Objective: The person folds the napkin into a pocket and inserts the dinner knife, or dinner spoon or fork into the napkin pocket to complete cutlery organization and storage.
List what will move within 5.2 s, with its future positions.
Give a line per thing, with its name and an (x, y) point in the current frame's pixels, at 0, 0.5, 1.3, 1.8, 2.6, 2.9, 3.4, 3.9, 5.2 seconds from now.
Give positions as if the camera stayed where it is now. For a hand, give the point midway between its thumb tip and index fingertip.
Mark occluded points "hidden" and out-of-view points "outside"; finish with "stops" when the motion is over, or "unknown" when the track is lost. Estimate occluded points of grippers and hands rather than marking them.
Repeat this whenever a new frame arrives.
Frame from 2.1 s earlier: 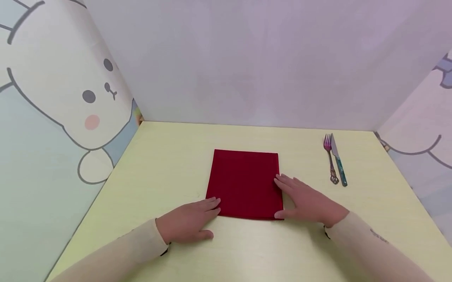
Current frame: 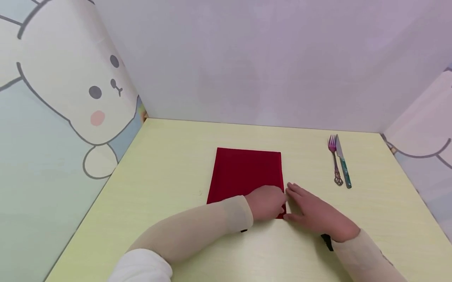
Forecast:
red cloth napkin: (247, 179) (248, 178) (248, 177) (247, 176) (244, 171) (242, 168) (251, 192) (246, 183) (246, 182)
left hand: (282, 215) (281, 211) (279, 200) (273, 199) (271, 193) (270, 192) (264, 183) (254, 173) (249, 170)
right hand: (287, 205) (288, 205) (287, 216) (288, 221) (288, 221) (286, 220) (274, 227) (274, 228) unknown

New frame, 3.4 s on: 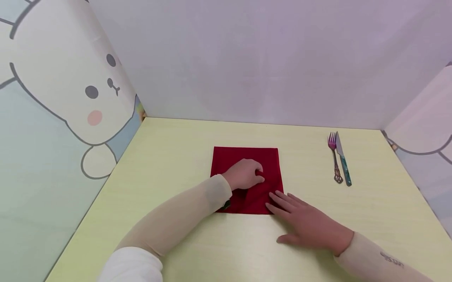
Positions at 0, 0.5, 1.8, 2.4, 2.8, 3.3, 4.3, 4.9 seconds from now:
red cloth napkin: (250, 191) (245, 181) stops
left hand: (263, 182) (253, 171) (248, 169) (229, 156) (224, 153) (220, 150) stops

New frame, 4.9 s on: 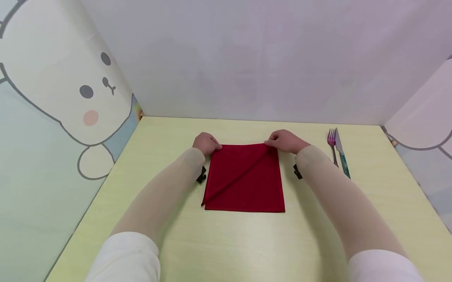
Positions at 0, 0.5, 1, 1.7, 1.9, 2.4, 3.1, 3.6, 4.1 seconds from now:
left hand: (219, 148) (219, 150) (218, 149) (213, 150) (212, 167) (206, 199) (204, 201) (204, 201) (249, 181)

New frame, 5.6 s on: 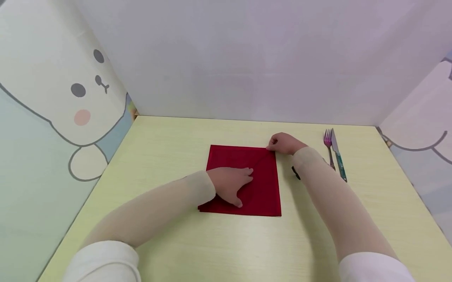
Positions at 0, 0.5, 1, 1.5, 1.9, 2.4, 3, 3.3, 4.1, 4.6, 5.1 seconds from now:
red cloth napkin: (245, 187) (242, 180) stops
left hand: (247, 195) (230, 208) (221, 217) (210, 227) (202, 232) (201, 229) (200, 232) (201, 232) (202, 215) (204, 219) (205, 221)
right hand: (271, 150) (271, 150) (271, 149) (271, 149) (271, 149) (271, 149) (272, 150) (272, 149) (256, 167) (256, 172) unknown

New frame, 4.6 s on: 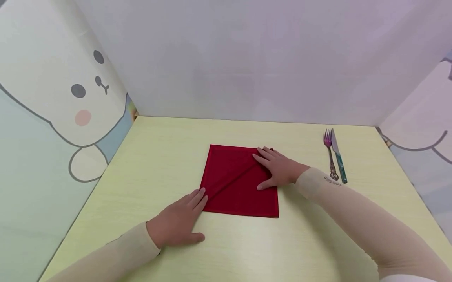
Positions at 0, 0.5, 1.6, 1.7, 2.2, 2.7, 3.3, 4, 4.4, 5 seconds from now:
left hand: (204, 219) (205, 221) (204, 197) (204, 196) (202, 169) (207, 139) (212, 145) (213, 149) stops

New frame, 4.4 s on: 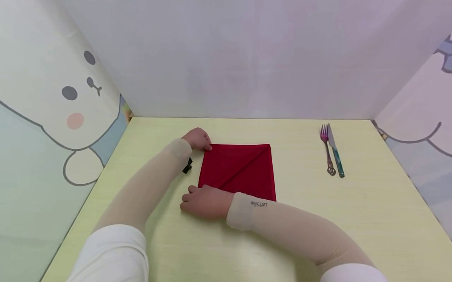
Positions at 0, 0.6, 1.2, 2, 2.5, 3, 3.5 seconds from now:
red cloth napkin: (237, 175) (237, 176) (238, 176) (239, 175) (239, 178) (227, 164) (233, 168)
left hand: (209, 148) (211, 148) (209, 144) (206, 145) (209, 146) (203, 131) (213, 124)
right hand: (192, 212) (195, 209) (196, 209) (201, 209) (200, 196) (236, 162) (254, 171)

